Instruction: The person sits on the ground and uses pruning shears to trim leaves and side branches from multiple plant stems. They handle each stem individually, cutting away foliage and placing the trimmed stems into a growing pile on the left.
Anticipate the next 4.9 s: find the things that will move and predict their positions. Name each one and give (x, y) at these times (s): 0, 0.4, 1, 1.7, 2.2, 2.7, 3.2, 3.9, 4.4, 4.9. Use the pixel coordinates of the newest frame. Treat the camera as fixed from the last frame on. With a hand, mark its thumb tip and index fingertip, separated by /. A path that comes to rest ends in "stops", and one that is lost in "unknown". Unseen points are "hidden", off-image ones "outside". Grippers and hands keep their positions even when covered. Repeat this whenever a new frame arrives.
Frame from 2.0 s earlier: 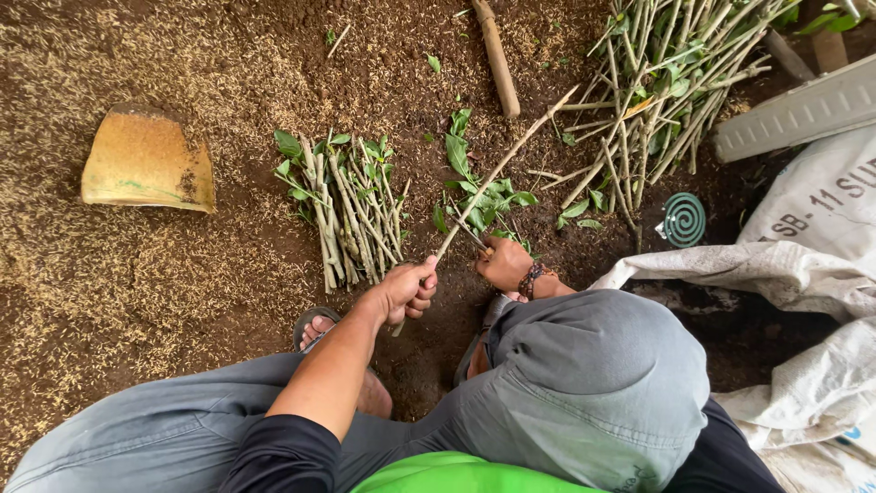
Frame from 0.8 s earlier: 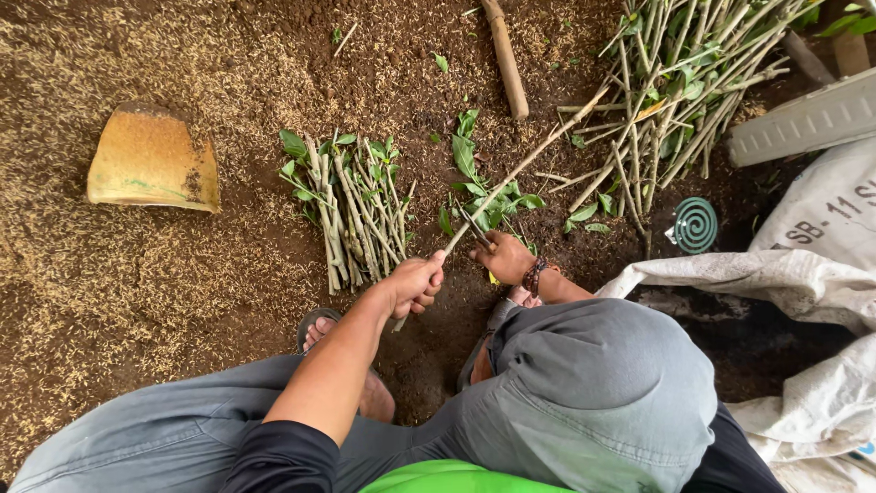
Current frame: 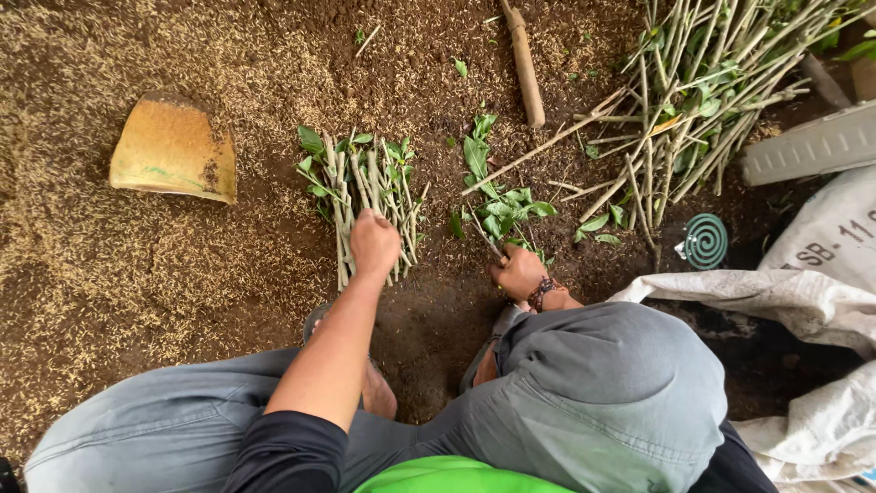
pruning shears: (493, 245) (515, 161) (543, 163) (505, 217) (530, 213) (540, 203) (536, 203) (536, 197) (538, 199) (542, 203)
forked bare stem: (542, 148) (527, 138) (539, 128) (499, 169) (492, 173) (496, 198) (497, 212) (499, 200) (497, 202) (495, 187)
short bare stem cutting: (372, 199) (351, 190) hidden hidden hidden hidden hidden hidden hidden hidden
left hand: (381, 221)/(387, 228) (369, 221)/(353, 209) (445, 222)/(435, 205) (446, 257)/(446, 244) (436, 257)/(436, 243) (431, 268)/(433, 257) (437, 281)/(440, 267) (442, 261)/(435, 268) (438, 259)/(439, 272) (436, 248)/(441, 266)
right hand: (493, 266)/(504, 266) (502, 175)/(513, 181) (502, 177)/(513, 178) (489, 225)/(479, 225) (512, 218)/(511, 226) (533, 210)/(536, 214) (525, 215)/(527, 229) (520, 213)/(533, 208) (521, 218)/(528, 225) (537, 207)/(550, 202)

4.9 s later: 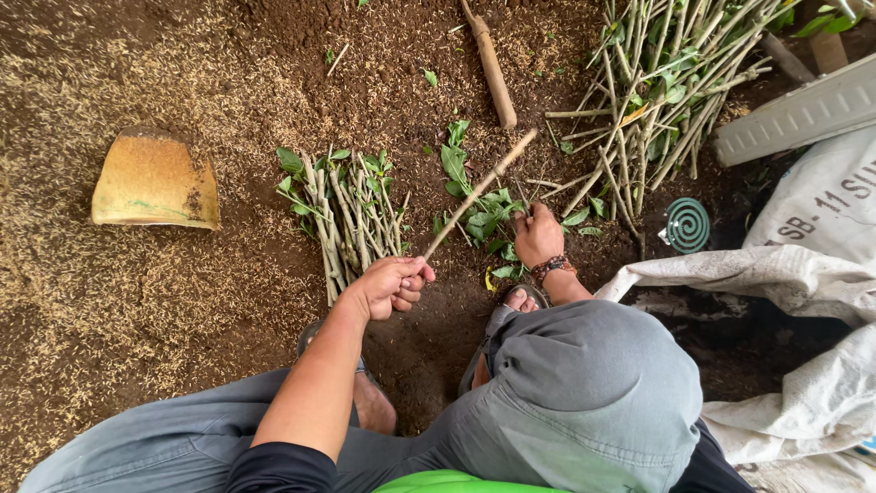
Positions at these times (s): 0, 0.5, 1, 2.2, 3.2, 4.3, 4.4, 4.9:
pruning shears: (526, 207) (520, 209) (525, 206) (497, 219) (495, 224) (493, 237) (496, 238) (498, 250)
forked bare stem: (474, 196) (465, 196) (467, 195) (475, 213) (475, 210) (468, 217) (453, 204) (465, 230)
left hand: (420, 260)/(426, 278) (416, 258)/(428, 279) (426, 266)/(426, 275) (423, 267)/(420, 280) (428, 260)/(418, 285) (418, 254)/(401, 267) (404, 250)/(393, 267) (416, 251)/(398, 267)
right hand: (521, 212)/(534, 205) (514, 214)/(524, 209) (515, 213)/(523, 214) (485, 236)/(497, 246) (487, 235)/(498, 241) (488, 257)/(486, 253) (501, 249)/(507, 249) (495, 214)/(500, 189)

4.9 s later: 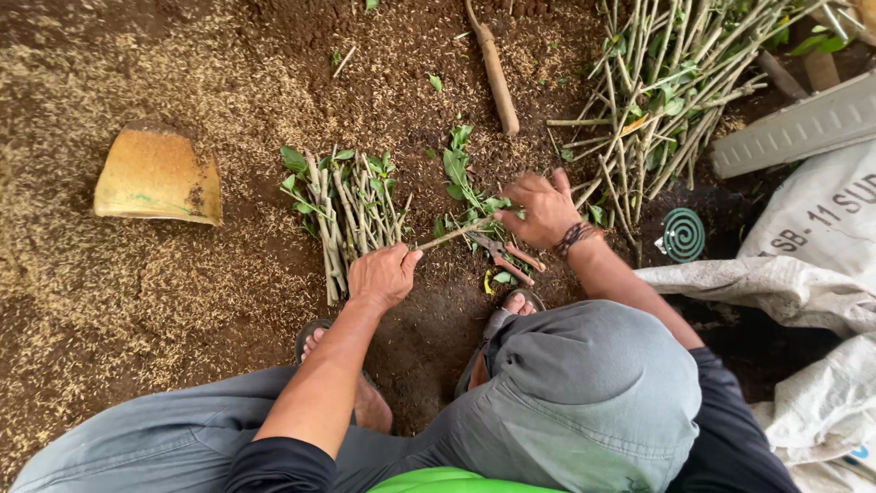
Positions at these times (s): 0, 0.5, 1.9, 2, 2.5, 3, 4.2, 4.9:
pruning shears: (504, 255) (504, 255) (504, 255) (504, 255) (504, 255) (492, 247) (477, 248) (490, 254)
thin bent stem with leafy tip: hidden hidden (745, 77) (771, 71) (490, 153) (430, 164) (471, 207) (495, 179)
left hand: (419, 249)/(400, 264) (413, 248)/(402, 269) (402, 222)/(390, 205) (412, 222)/(400, 205) (456, 250)/(452, 247) (425, 258)/(437, 265) (436, 291)/(444, 302) (445, 275)/(438, 297)
right hand: (498, 214)/(504, 190) (480, 212)/(490, 210) (676, 134)/(678, 138) (706, 106)/(705, 119) (478, 172)/(475, 178) (504, 264)/(507, 246) (483, 270)/(488, 241) (491, 268)/(497, 270)

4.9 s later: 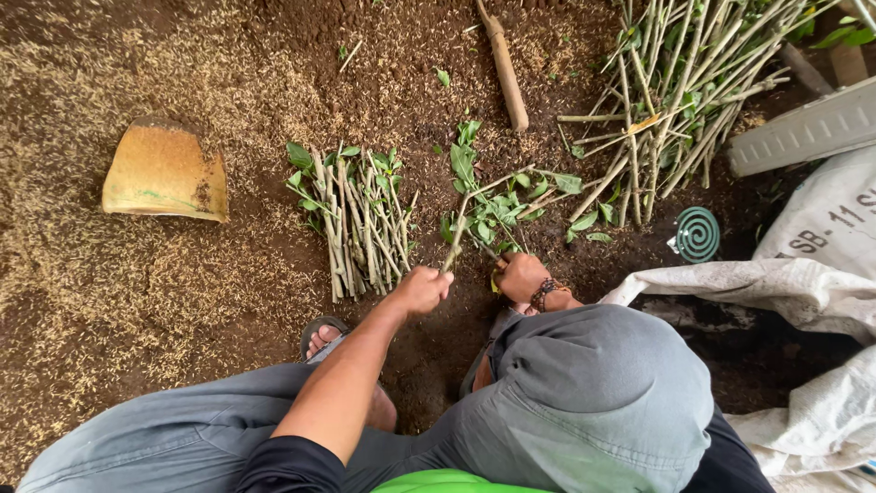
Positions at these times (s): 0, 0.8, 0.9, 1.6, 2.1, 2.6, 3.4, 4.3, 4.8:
pruning shears: (497, 256) (528, 155) (536, 161) (459, 219) (483, 234) (509, 232) stops
thin bent stem with leafy tip: (504, 181) (514, 180) (521, 185) (361, 189) (343, 204) hidden hidden hidden hidden
short green stem cutting: (456, 242) (408, 209) (405, 209) (357, 208) (350, 217) hidden hidden hidden hidden
left hand: (451, 277)/(444, 298) (414, 248)/(411, 241) (413, 243)/(415, 238) (375, 240)/(374, 222) (376, 249)/(341, 224) (429, 233)/(397, 196) (448, 241)/(441, 223) (334, 237)/(335, 239) (337, 253)/(333, 246)
right hand: (497, 270)/(503, 273) (500, 179)/(512, 183) (501, 184)/(508, 184) (449, 242)/(450, 240) (476, 247)/(488, 244) (563, 194)/(573, 196) (518, 194)/(514, 196) (627, 186)/(661, 169) (639, 187)/(651, 185)

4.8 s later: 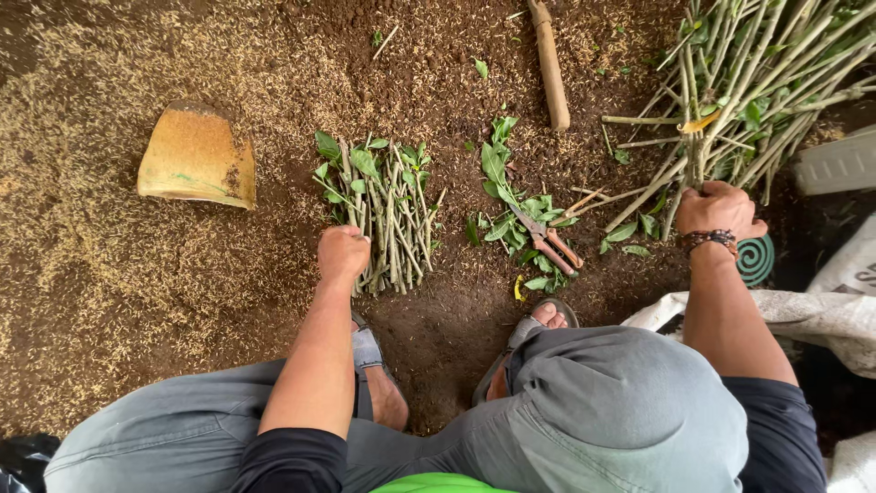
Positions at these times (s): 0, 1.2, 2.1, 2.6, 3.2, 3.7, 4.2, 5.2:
pruning shears: (543, 236) (543, 236) (540, 232) (572, 224) (572, 207) (637, 185) (625, 172) (626, 200)
long thick stem with leafy side shoot: (719, 116) (531, 123) (484, 155) (457, 146) (521, 146) (540, 184) (538, 188) (527, 200)
slender leafy stem: (687, 103) (486, 137) (496, 164) stops
left hand: (366, 243)/(363, 236) (489, 242)/(478, 221) (446, 249)/(453, 246) (424, 231)/(432, 242) (442, 239)/(449, 255) (453, 261)/(454, 283) (449, 264)/(449, 285) (432, 238)/(432, 259)
right hand: (688, 195)/(701, 194) (487, 244)/(489, 237) (541, 254)/(562, 227) (562, 231)/(576, 250) (564, 220)/(564, 218) (628, 201)/(636, 193) (630, 197)/(631, 184) (595, 219)/(598, 226)

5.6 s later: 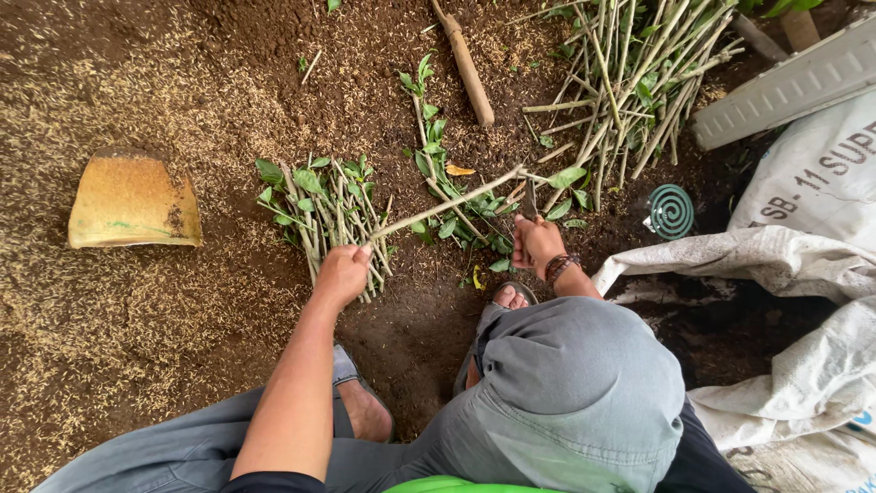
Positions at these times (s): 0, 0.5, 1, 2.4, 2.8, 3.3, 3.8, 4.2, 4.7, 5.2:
pruning shears: (531, 212) (487, 226) (479, 232) (457, 238) (464, 231) (480, 264) (487, 245) (465, 215) (459, 221) (463, 226)
long thick stem with leafy side shoot: (446, 207) (436, 190) (433, 185) (433, 183) (431, 183) (428, 176) (429, 171) (437, 174) (450, 193) (457, 198)
left hand: (365, 252)/(368, 267) (395, 262)/(403, 275) (391, 259)/(396, 272) (389, 259)/(398, 269) (389, 254)/(395, 270) (387, 254)/(395, 261) (384, 248)/(392, 257) (391, 250)/(392, 258) (400, 263)/(395, 274) (403, 264)/(400, 277)
right hand: (521, 216)/(515, 232) (472, 243)/(485, 256) (460, 258)/(464, 250) (461, 254)/(451, 251) (465, 244)/(467, 245) (492, 279)/(499, 263) (486, 251)/(501, 259) (474, 229)/(472, 215) (459, 241)/(459, 231) (457, 249)/(461, 240)

